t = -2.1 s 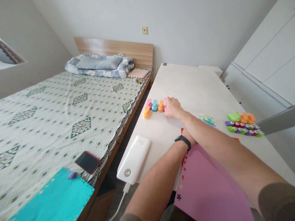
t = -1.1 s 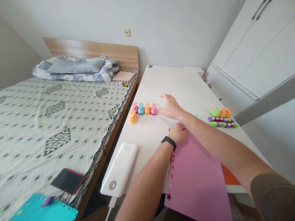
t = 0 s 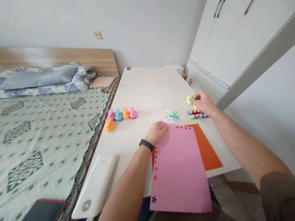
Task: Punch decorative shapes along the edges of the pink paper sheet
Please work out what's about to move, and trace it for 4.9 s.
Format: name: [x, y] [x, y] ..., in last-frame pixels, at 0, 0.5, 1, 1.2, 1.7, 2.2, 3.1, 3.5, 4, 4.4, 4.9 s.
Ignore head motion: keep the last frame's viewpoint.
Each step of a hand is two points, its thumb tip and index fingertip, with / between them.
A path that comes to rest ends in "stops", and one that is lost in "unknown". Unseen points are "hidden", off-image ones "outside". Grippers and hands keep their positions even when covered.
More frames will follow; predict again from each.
pink paper sheet: [179, 163] [180, 153] [180, 146] stops
green craft punch: [190, 100] [193, 107] [191, 109] [191, 108] [192, 109] [192, 109] [192, 109] [193, 108] [193, 108] [192, 108] [190, 109]
left hand: [168, 126]/[167, 128] [165, 120]/[163, 121] [163, 117]/[160, 119] stops
right hand: [190, 100]/[193, 98] [196, 105]/[197, 105] [194, 106]/[192, 108] [195, 106]/[191, 108] [195, 106]/[192, 108] [195, 106]/[192, 108] [195, 106]/[191, 109] [196, 105]/[192, 108] [197, 105]/[194, 108] [196, 105]/[192, 108] [192, 108]/[190, 108]

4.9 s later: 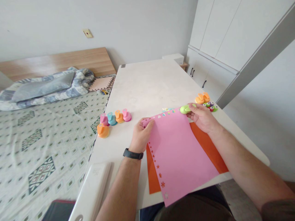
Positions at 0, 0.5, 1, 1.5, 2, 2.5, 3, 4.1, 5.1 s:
pink paper sheet: [177, 152] [174, 160] [181, 160] [193, 165] [190, 164] [188, 163] stops
green craft punch: [185, 109] [181, 114] [182, 112] [173, 115] [169, 121] [168, 121] [167, 122] [166, 123] [169, 119]
left hand: [155, 120]/[154, 120] [141, 114]/[154, 121] [155, 123]/[158, 121] [165, 129]/[163, 126] [168, 131]/[168, 135] [168, 130]/[167, 136] [168, 130]/[166, 137] [170, 128]/[168, 131] [169, 132]/[167, 129]
right hand: [189, 105]/[187, 106] [185, 110]/[182, 110] [186, 107]/[183, 109] [173, 113]/[171, 112] [169, 118]/[166, 115] [169, 119]/[168, 116] [168, 119]/[167, 118] [165, 123]/[164, 120] [170, 114]/[169, 115]

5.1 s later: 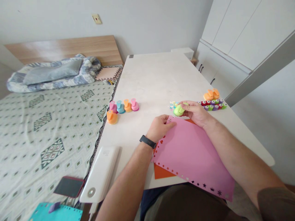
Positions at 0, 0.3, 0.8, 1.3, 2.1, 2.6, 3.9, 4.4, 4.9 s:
green craft punch: [179, 110] [180, 110] [178, 115] [178, 117] [177, 117] [177, 118] [178, 114] [180, 109] [186, 104]
left hand: [177, 123]/[175, 120] [176, 121]/[174, 120] [174, 116]/[172, 120] [174, 116]/[172, 120] [180, 123]/[173, 124] [179, 123]/[172, 126] [179, 126]/[175, 122] [177, 124]/[175, 122] [177, 122]/[174, 123]
right hand: [181, 105]/[179, 106] [182, 106]/[179, 106] [178, 113]/[177, 111] [177, 116]/[175, 112] [176, 119]/[175, 114] [176, 120]/[174, 115] [178, 112]/[177, 109] [183, 104]/[180, 105] [189, 97]/[183, 105]

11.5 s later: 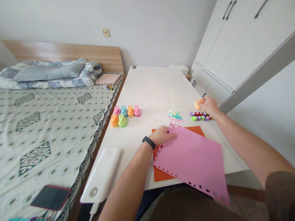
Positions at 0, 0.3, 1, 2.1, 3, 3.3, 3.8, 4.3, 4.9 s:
pink paper sheet: [191, 158] [192, 154] [188, 149] stops
orange craft punch: [199, 104] [191, 103] [183, 115] [182, 118] stops
left hand: [178, 137]/[176, 137] [178, 134]/[176, 137] [179, 131]/[175, 134] [179, 130]/[175, 134] [177, 129]/[173, 134] [177, 128]/[173, 134] [178, 128]/[174, 134] [179, 129]/[177, 131] [181, 126]/[177, 126]
right hand: [200, 104]/[202, 101] [189, 101]/[194, 101] [182, 114]/[180, 112] [181, 118]/[180, 115] [180, 121]/[177, 118] stops

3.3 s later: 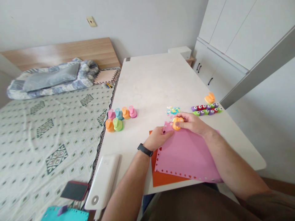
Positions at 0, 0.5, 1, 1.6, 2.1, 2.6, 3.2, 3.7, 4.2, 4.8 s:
left hand: [174, 132]/[171, 137] [175, 132]/[171, 137] [176, 132]/[175, 133] [178, 130]/[175, 127] [178, 132]/[175, 127] [175, 131]/[173, 132] [174, 131]/[172, 134] stops
right hand: [176, 124]/[174, 120] [176, 124]/[174, 120] [175, 124]/[174, 120] [174, 126]/[173, 121] [174, 126]/[174, 121] [176, 119]/[175, 117] stops

